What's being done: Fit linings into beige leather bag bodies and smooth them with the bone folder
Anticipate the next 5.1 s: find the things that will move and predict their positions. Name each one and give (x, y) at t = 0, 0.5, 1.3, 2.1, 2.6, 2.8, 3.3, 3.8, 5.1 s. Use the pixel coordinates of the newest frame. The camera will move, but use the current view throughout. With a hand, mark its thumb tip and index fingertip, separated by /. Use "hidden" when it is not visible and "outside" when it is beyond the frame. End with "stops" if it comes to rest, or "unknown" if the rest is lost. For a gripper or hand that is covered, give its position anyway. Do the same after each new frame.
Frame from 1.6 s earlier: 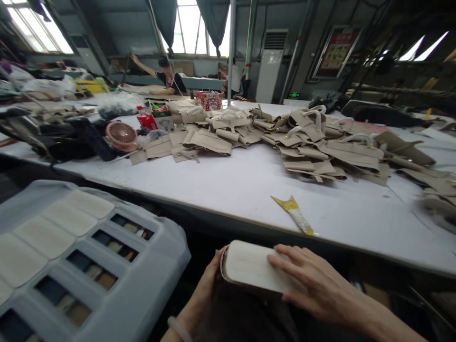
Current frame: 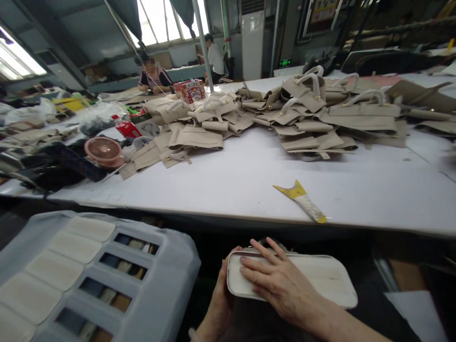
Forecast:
cream lining with rounded base panel: (291, 279) (290, 278) (291, 282) (283, 272) (289, 271) (287, 273) (283, 274) (276, 271) (292, 284)
beige leather bag body: (285, 304) (285, 306) (287, 303) (275, 280) (280, 282) (279, 285) (275, 287) (272, 282) (291, 299)
left hand: (223, 261)/(238, 250) (228, 262)/(239, 251) (241, 262)/(243, 249) (346, 330)/(353, 296) (355, 335)/(347, 290) (356, 335)/(346, 291) outside/(356, 301) (360, 336)/(365, 293) (331, 256)/(339, 265)
right hand: (256, 286)/(238, 274) (259, 286)/(237, 268) (252, 289)/(241, 253) unknown

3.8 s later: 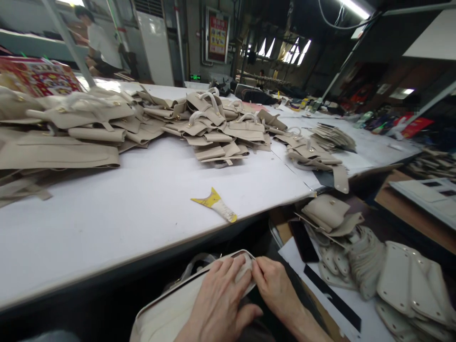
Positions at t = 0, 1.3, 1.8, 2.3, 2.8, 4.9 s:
cream lining with rounded base panel: (194, 302) (212, 304) (213, 304) (210, 306) (203, 305) (204, 298)
beige leather bag body: (199, 310) (216, 317) (217, 317) (212, 317) (205, 320) (205, 310)
left hand: (261, 313)/(260, 272) (239, 252)/(246, 255) (241, 252)/(246, 258) (238, 256)/(244, 257) (215, 270)/(225, 249) (231, 283)/(234, 261)
right hand: (253, 260)/(255, 277) (248, 257)/(243, 270) (251, 259)/(244, 268) (243, 263)/(245, 272) (245, 261)/(240, 250) (210, 243)/(214, 256)

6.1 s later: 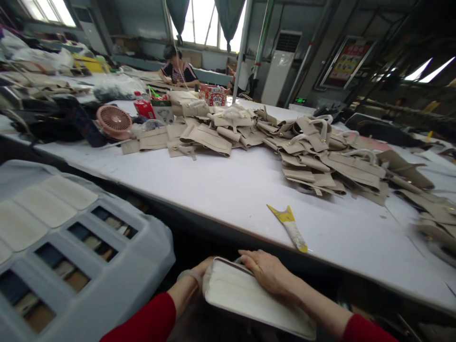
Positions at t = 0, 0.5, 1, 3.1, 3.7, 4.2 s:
cream lining with rounded base panel: (256, 299) (251, 301) (258, 298) (249, 293) (257, 300) (257, 300)
beige leather bag body: (255, 315) (245, 316) (257, 313) (247, 303) (255, 316) (254, 315)
right hand: (242, 255)/(236, 254) (219, 254)/(209, 255) (259, 271)/(246, 260) (302, 316)/(290, 317) outside/(307, 337) outside/(282, 328)

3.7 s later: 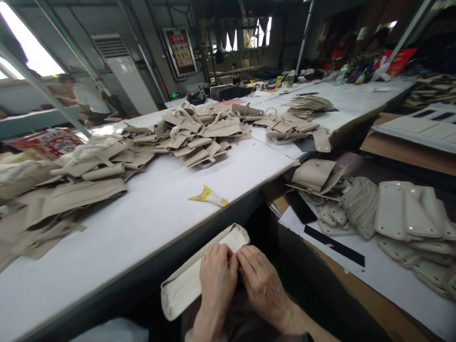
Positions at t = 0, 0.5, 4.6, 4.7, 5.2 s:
cream lining with rounded base panel: (201, 273) (202, 272) (220, 250) stops
beige leather bag body: (204, 283) (205, 283) (212, 247) stops
yellow forked bone folder: (209, 197) (209, 197) (262, 246) (282, 247) (261, 264)
left hand: (231, 255)/(233, 262) (215, 270)/(218, 278) (238, 243)/(255, 244) (237, 243)/(256, 244) (239, 243)/(258, 241)
right hand: (247, 270)/(237, 253) (233, 281)/(221, 267) (249, 244)/(251, 246) (270, 247)/(273, 243) (254, 252)/(256, 260)

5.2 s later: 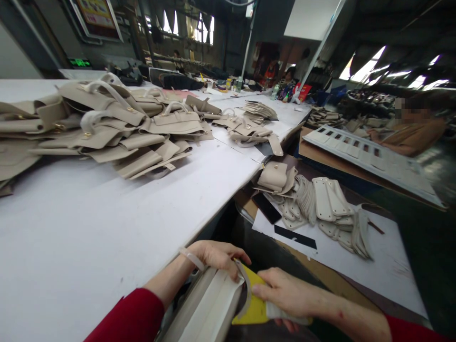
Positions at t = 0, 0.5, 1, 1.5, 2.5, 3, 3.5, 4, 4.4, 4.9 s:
cream lining with rounded base panel: (211, 308) (210, 308) (208, 307) (206, 317) (212, 321) (215, 308) (218, 306) (215, 311) (217, 303) (221, 301)
beige leather bag body: (199, 309) (197, 309) (197, 307) (195, 315) (218, 332) (222, 313) (224, 313) (222, 315) (225, 307) (229, 305)
yellow forked bone folder: (264, 301) (260, 306) (248, 310) (234, 309) (249, 280) (219, 254) (219, 256) (252, 255) (233, 239) (231, 240)
left hand: (238, 289)/(252, 268) (238, 282)/(251, 262) (235, 281)/(252, 255) (236, 280)/(251, 247) (222, 266)/(230, 265) (221, 263)/(230, 261) (222, 261)/(227, 263) (223, 262)/(227, 279) (218, 263)/(203, 243) (224, 259)/(225, 241)
right hand: (255, 290)/(259, 299) (249, 290)/(253, 303) (240, 290)/(241, 309) (227, 285)/(229, 315) (240, 262)/(228, 277) (203, 261)/(202, 268) (205, 268)/(212, 277) (243, 261)/(250, 258) (214, 240)/(224, 236) (212, 249)/(223, 240)

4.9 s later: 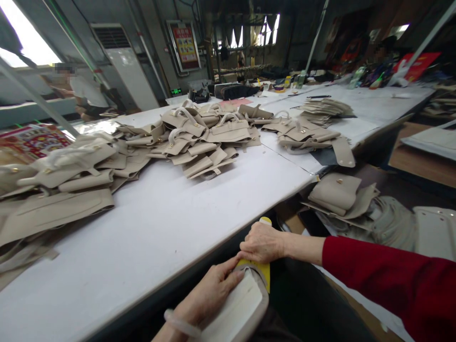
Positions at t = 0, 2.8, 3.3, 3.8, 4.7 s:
cream lining with rounded base panel: (237, 309) hidden hidden hidden outside
beige leather bag body: (243, 317) hidden hidden hidden outside
yellow forked bone folder: (259, 255) (157, 336) outside outside (165, 334)
right hand: (239, 256)/(251, 251) outside/(155, 333) outside outside outside

